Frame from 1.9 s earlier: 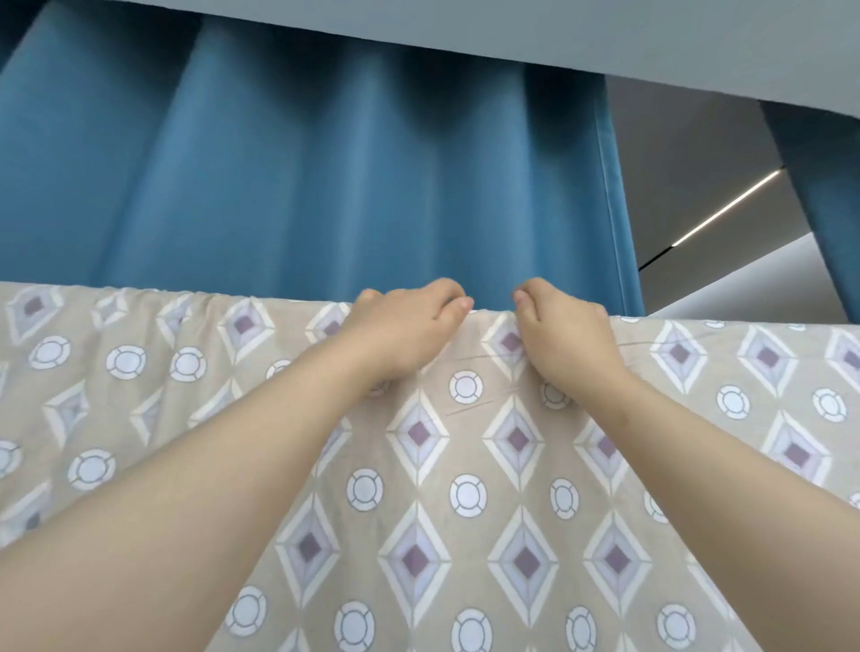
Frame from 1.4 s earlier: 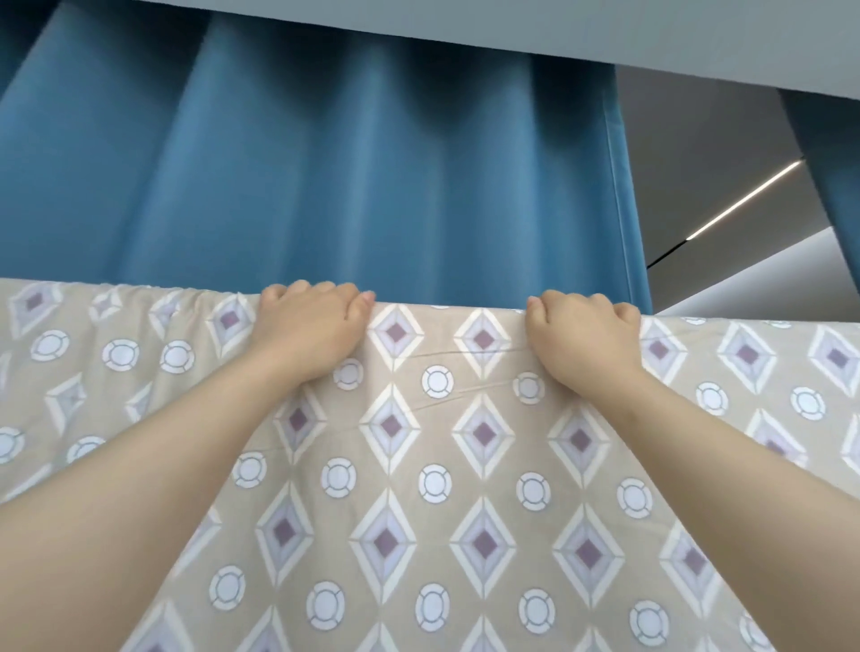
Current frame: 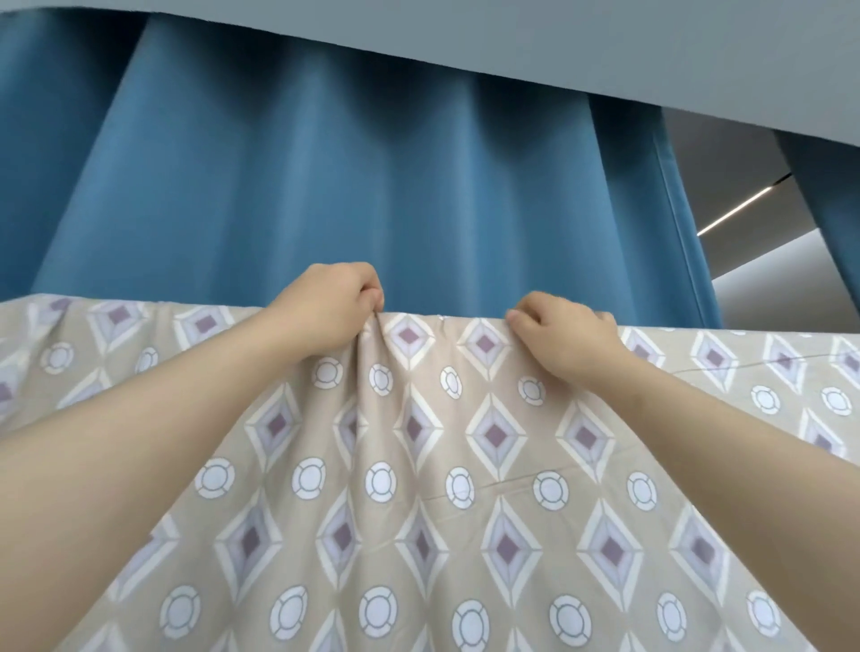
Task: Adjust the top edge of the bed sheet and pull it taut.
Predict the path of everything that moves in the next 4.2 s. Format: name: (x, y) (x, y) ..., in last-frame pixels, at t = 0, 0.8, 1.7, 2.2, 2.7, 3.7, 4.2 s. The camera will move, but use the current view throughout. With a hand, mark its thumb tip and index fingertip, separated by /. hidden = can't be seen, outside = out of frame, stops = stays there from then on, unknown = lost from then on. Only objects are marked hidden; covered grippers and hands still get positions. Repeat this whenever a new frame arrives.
beige diamond-patterned bed sheet: (464, 491) (427, 485) (445, 485) (437, 484) stops
left hand: (369, 285)/(376, 302) (339, 297)/(350, 310) (347, 280)/(344, 303) (313, 278)/(311, 307) (410, 307)/(371, 329) (401, 297)/(403, 308) (393, 295)/(399, 313)
right hand: (516, 300)/(514, 316) (442, 300)/(445, 331) (441, 302)/(435, 317) (458, 305)/(434, 299) (446, 297)/(431, 309) (462, 300)/(455, 312) (469, 302)/(461, 309)

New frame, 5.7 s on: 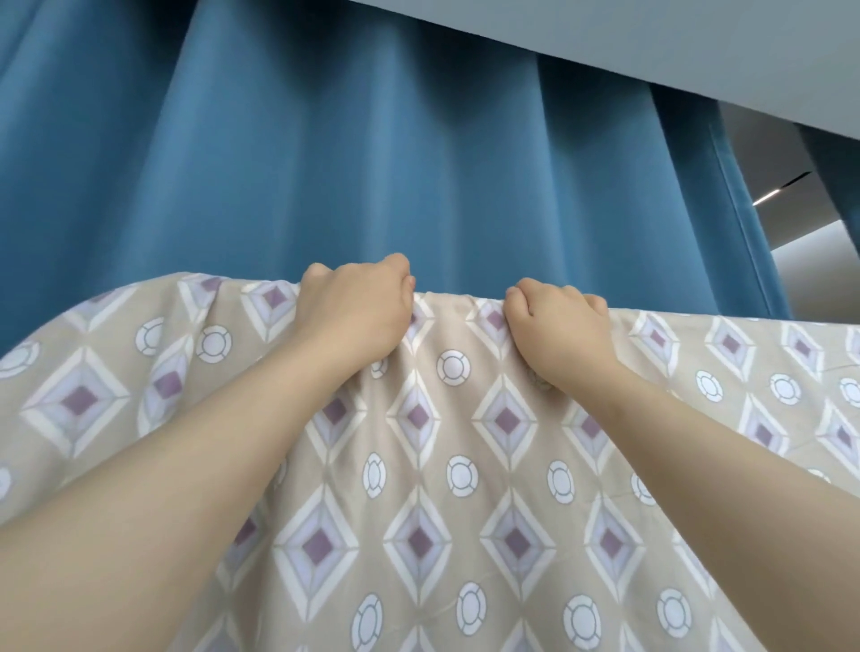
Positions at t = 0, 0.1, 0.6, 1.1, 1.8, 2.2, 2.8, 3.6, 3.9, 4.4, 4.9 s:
beige diamond-patterned bed sheet: (470, 484) (481, 485) (455, 488) (424, 483) (436, 483) (435, 482) (416, 490) (350, 489) (355, 491) (296, 498) (294, 502)
left hand: (403, 261)/(395, 285) (424, 269)/(416, 289) (365, 261)/(351, 287) (320, 262)/(325, 279) (334, 237)/(322, 280) (296, 250)/(284, 290) (232, 256)/(233, 271) (174, 237)/(187, 257) (169, 269)/(157, 315) (37, 242)/(56, 269) (80, 276)/(102, 293)
right hand: (522, 284)/(528, 320) (509, 281)/(512, 322) (465, 277)/(460, 302) (430, 273)/(433, 300) (424, 279)/(422, 294) (426, 275)/(433, 308) (383, 277)/(359, 283) (332, 264)/(343, 305) (338, 274)/(345, 297) (263, 258)/(267, 277) (261, 260)/(268, 279)

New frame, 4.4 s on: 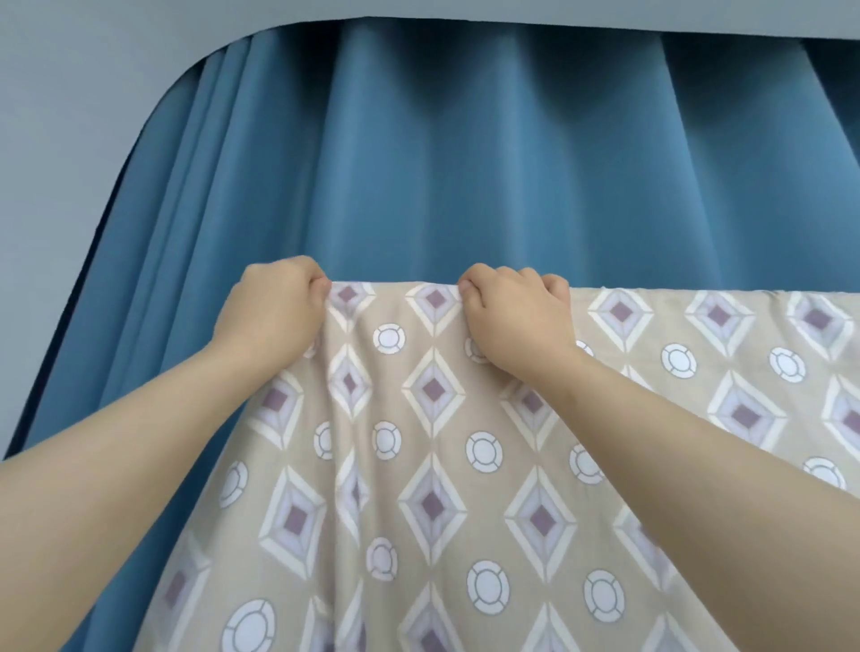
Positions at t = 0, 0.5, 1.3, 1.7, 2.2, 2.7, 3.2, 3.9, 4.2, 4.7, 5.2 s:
beige diamond-patterned bed sheet: (517, 477) (518, 481) (563, 479) (605, 495) (635, 565) outside outside outside outside outside hidden
left hand: (316, 271)/(321, 291) (340, 295)/(351, 308) (455, 274)/(455, 282) (496, 345)/(468, 312) (450, 566)/(444, 527) outside outside outside outside outside outside
right hand: (477, 271)/(469, 288) (478, 274)/(471, 289) (498, 281)/(481, 279) (544, 306)/(528, 278) (500, 599)/(479, 558) outside outside outside outside outside outside

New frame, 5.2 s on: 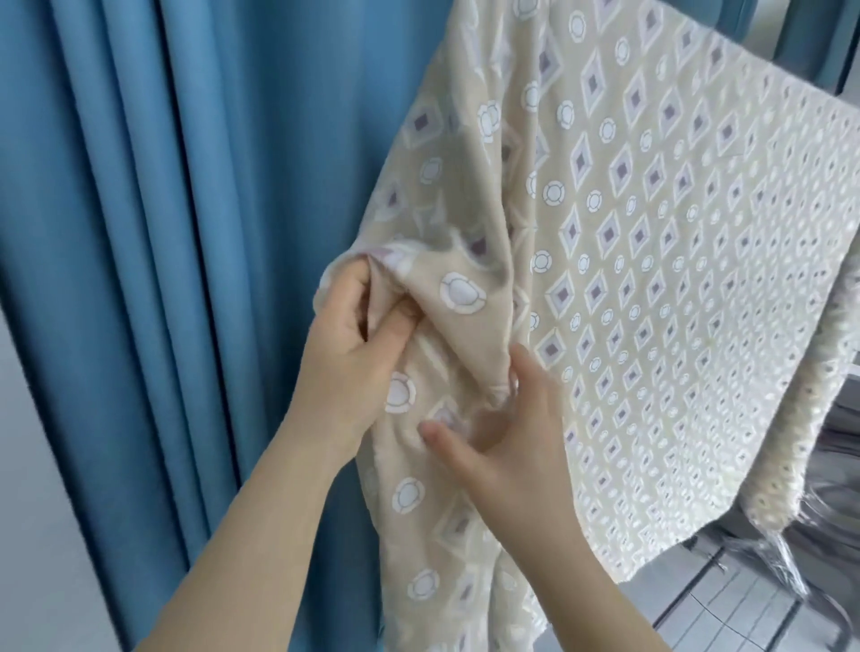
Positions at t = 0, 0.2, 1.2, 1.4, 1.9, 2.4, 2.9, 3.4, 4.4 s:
beige diamond-patterned bed sheet: (611, 302) (625, 297) (605, 209) (595, 231) (622, 156) (710, 54) hidden hidden (681, 228)
left hand: (423, 288)/(428, 270) (445, 290)/(482, 305) outside outside outside unknown
right hand: (424, 429)/(481, 338) (460, 399)/(562, 306) (433, 161)/(411, 165) (418, 127)/(406, 132) (301, 109)/outside unknown

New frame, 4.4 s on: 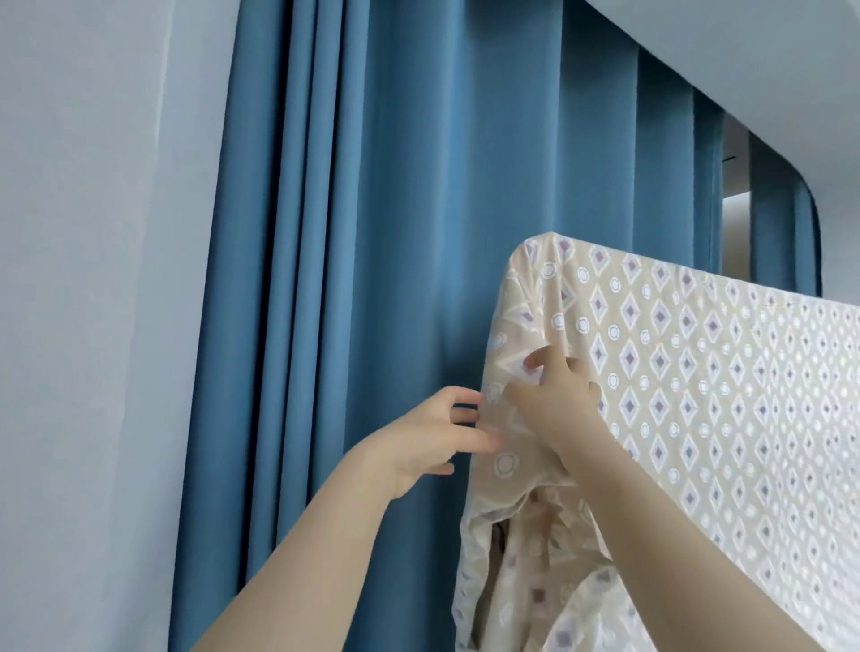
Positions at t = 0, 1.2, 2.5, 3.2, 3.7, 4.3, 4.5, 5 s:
beige diamond-patterned bed sheet: (672, 437) (603, 388) (601, 456) (618, 439) (640, 452) (624, 463) (621, 462) (604, 478)
left hand: (507, 439)/(493, 395) (375, 300)/(360, 262) (311, 408)/(320, 412) (454, 473)/(452, 491) (491, 482)/(486, 475) (438, 561)/(400, 548) (408, 562)/(404, 557) (373, 531)/(377, 545)
right hand: (515, 382)/(520, 362) (406, 283)/(416, 293) (470, 432)/(472, 421) (493, 413)/(492, 401) (519, 427)/(520, 417) (509, 484)/(507, 473) (507, 505)/(506, 493) (519, 537)/(517, 528)

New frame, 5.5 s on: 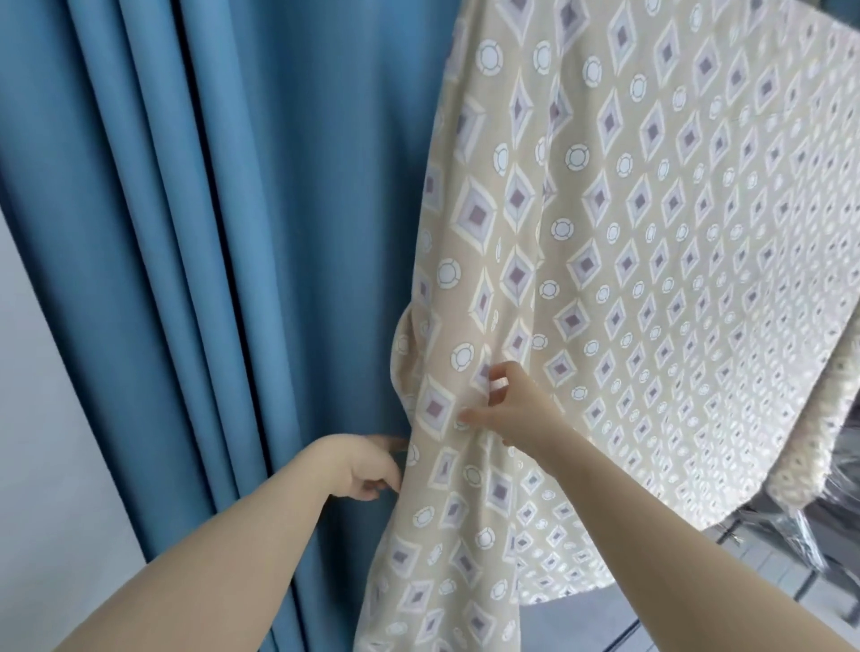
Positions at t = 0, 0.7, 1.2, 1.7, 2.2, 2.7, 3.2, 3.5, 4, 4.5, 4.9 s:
beige diamond-patterned bed sheet: (618, 289) (606, 287) (603, 336) (519, 345) (519, 345) (519, 345) (519, 345) (519, 345) (519, 345) (519, 345) (854, 184)
left hand: (400, 493)/(423, 455) (372, 338)/(378, 344) (403, 405)/(371, 405) (539, 544)/(534, 542) (649, 589)/(652, 591) (849, 541)/(856, 544) outside outside outside outside outside
right hand: (456, 414)/(477, 384) (470, 377)/(468, 385) (494, 461)/(506, 474) (565, 533)/(561, 539) (690, 610)/(683, 613) outside outside outside outside outside outside

